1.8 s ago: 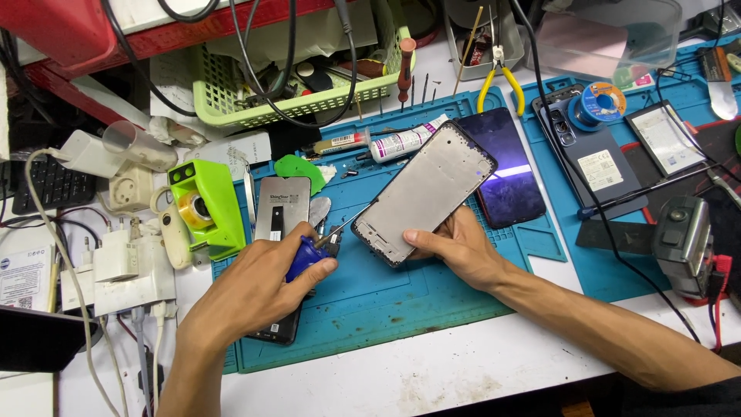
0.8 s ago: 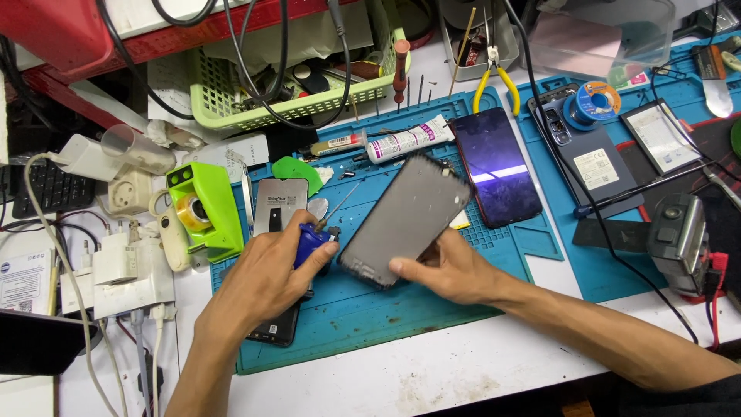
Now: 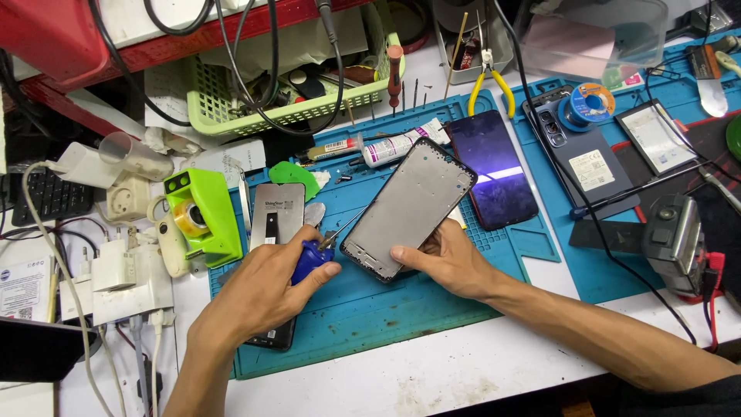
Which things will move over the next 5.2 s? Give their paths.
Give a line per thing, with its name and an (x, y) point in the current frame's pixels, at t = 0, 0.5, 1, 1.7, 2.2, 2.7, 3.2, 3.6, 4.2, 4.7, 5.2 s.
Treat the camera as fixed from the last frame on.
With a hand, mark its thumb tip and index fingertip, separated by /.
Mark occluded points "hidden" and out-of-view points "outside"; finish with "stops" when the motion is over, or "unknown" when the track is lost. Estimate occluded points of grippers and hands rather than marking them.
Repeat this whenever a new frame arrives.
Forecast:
grey phone frame with black rim: (409, 210) (409, 211) (407, 212) (405, 217) (405, 214) (393, 234) (383, 281) (392, 239) (391, 239) (390, 244) (386, 243)
blue rotary glue remover tool: (310, 262) (309, 259) (296, 256) (312, 263) (319, 259) (318, 259) (299, 243) (310, 253) (313, 251) (321, 259) (324, 261)
left hand: (332, 265)/(323, 252) (331, 262)/(324, 249) (320, 259)/(323, 266) (338, 265)/(327, 259) (342, 260)/(332, 249) (342, 260)/(333, 246) (324, 235)/(314, 231) (332, 261)/(329, 245) (321, 259)/(334, 249) (331, 270)/(341, 253) (339, 268)/(345, 254)
right hand: (393, 249)/(392, 240) (392, 250)/(393, 241) (394, 251)/(395, 240) (391, 259)/(391, 246) (389, 261)/(390, 249) (380, 275)/(388, 275) (378, 295)/(384, 292) (385, 281)/(378, 263) (385, 282)/(376, 261) stops

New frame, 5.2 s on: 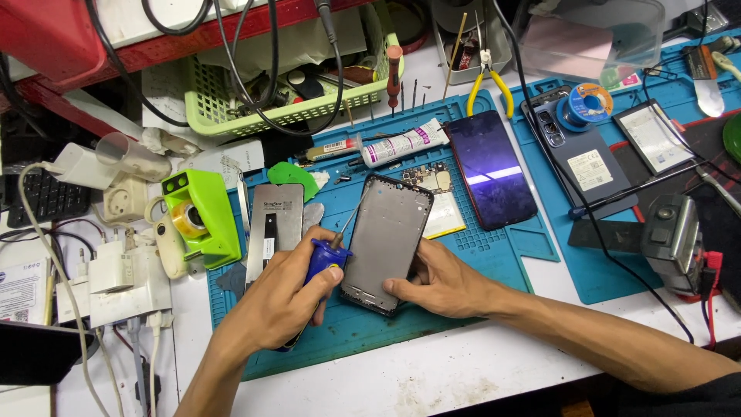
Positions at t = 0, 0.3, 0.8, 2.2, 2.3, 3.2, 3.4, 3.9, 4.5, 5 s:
grey phone frame with black rim: (386, 243) (386, 243) (397, 244) (405, 266) (405, 266) (405, 266) (404, 261) (403, 255) (403, 262) (399, 284)
blue rotary glue remover tool: (324, 262) (315, 256) (310, 258) (266, 277) (267, 277) (268, 274) (268, 272) (269, 270) (272, 271) (267, 262)
left hand: (339, 268)/(344, 255) (331, 262)/(334, 243) (326, 267)/(324, 244) (283, 292)/(286, 282) (284, 292)/(289, 282) (287, 290)/(292, 277) (287, 288)/(292, 272) (287, 285)/(292, 271) (290, 288)/(294, 273) (285, 277)/(288, 257)
right hand: (384, 284)/(374, 258) (388, 282)/(375, 244) (424, 272)/(421, 261) (400, 272)/(408, 276) (400, 273)/(408, 277) (400, 272)/(402, 275) (399, 268)/(404, 272) (398, 263)/(396, 259) (399, 271)/(404, 274) (397, 297)/(423, 293)

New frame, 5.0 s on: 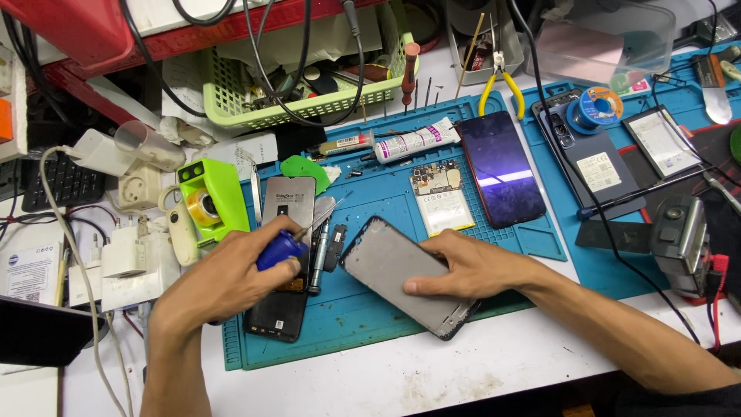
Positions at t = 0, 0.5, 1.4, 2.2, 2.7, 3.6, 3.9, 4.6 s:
blue rotary glue remover tool: (280, 250) (289, 265) (303, 266) (302, 262) (301, 260) (301, 266) (304, 266) (310, 269)
left hand: (298, 265)/(301, 247) (307, 278)/(311, 270) (320, 279)/(323, 266) (318, 276)/(323, 261) (318, 274)/(321, 256) (316, 281)/(320, 269) (318, 280)/(320, 270) (326, 282)/(331, 266)
right hand: (407, 289)/(432, 287) (401, 276)/(414, 283) (402, 283)/(427, 286) (404, 284)/(423, 287) (403, 277)/(422, 282) (404, 284)/(423, 287) stops

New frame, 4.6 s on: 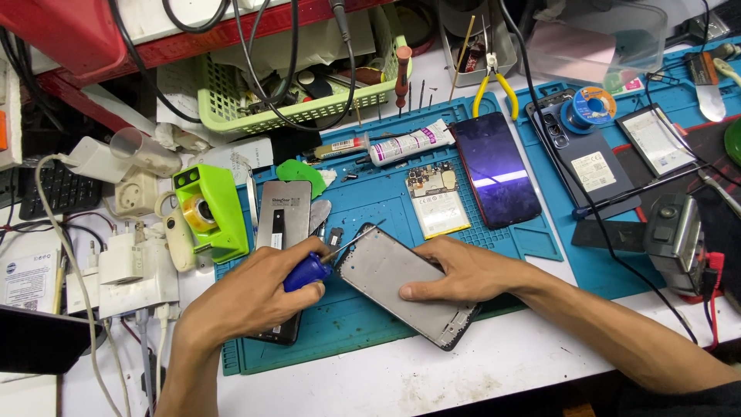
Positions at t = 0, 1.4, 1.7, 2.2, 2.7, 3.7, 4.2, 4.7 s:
grey phone frame with black rim: (406, 286) (423, 210) (433, 219) (424, 284) (447, 246) (442, 252) (441, 251) (435, 254)
blue rotary glue remover tool: (306, 272) (347, 261) (318, 251) (320, 250) (325, 266) (326, 265) (324, 262) (346, 266)
left hand: (321, 285)/(327, 269) (377, 273)/(364, 252) (359, 250)/(343, 232) (358, 253)/(344, 234) (353, 273)/(345, 260) (355, 277)/(341, 256) (352, 271)/(337, 256) (373, 266)/(351, 264)
right hand: (402, 295)/(419, 291) (417, 224)/(415, 225) (463, 207)/(410, 233) (419, 277)/(368, 271) (452, 218)/(394, 252) (446, 253)/(400, 187) (448, 248)/(398, 188) (441, 244)/(396, 255)

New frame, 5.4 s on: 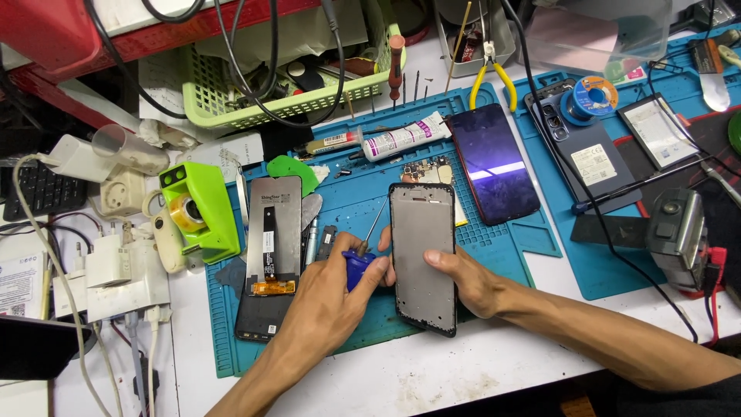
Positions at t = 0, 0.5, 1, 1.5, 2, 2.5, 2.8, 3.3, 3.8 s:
grey phone frame with black rim: (423, 257) (438, 242) (439, 242) (442, 241) (443, 242) (443, 244) (443, 247) stops
blue rotary glue remover tool: (355, 269) (338, 259) (317, 261) (314, 262) (314, 262) (313, 262) (311, 263) stops
left hand: (383, 259)/(364, 264) (369, 259)/(343, 244) (347, 267)/(326, 249) (341, 271)/(327, 247) (344, 269)/(323, 251) (342, 273)/(327, 247) (340, 272)/(325, 250) (338, 281)/(324, 254) (342, 280)/(325, 256)
right hand: (427, 252)/(386, 253) (446, 231)/(394, 240) (442, 223)/(384, 229) (440, 221)/(383, 226) (442, 215)/(385, 227) (438, 218)/(382, 228) (440, 221)/(379, 226) (442, 225)/(383, 241) (444, 228)/(385, 245)

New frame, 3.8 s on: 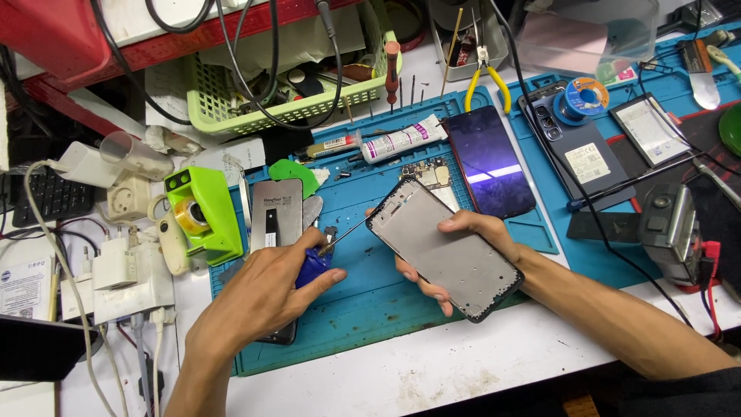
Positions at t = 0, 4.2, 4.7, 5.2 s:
left hand: (343, 278)/(326, 255) (311, 285)/(324, 256) (309, 287)/(323, 257) (322, 283)/(331, 265)

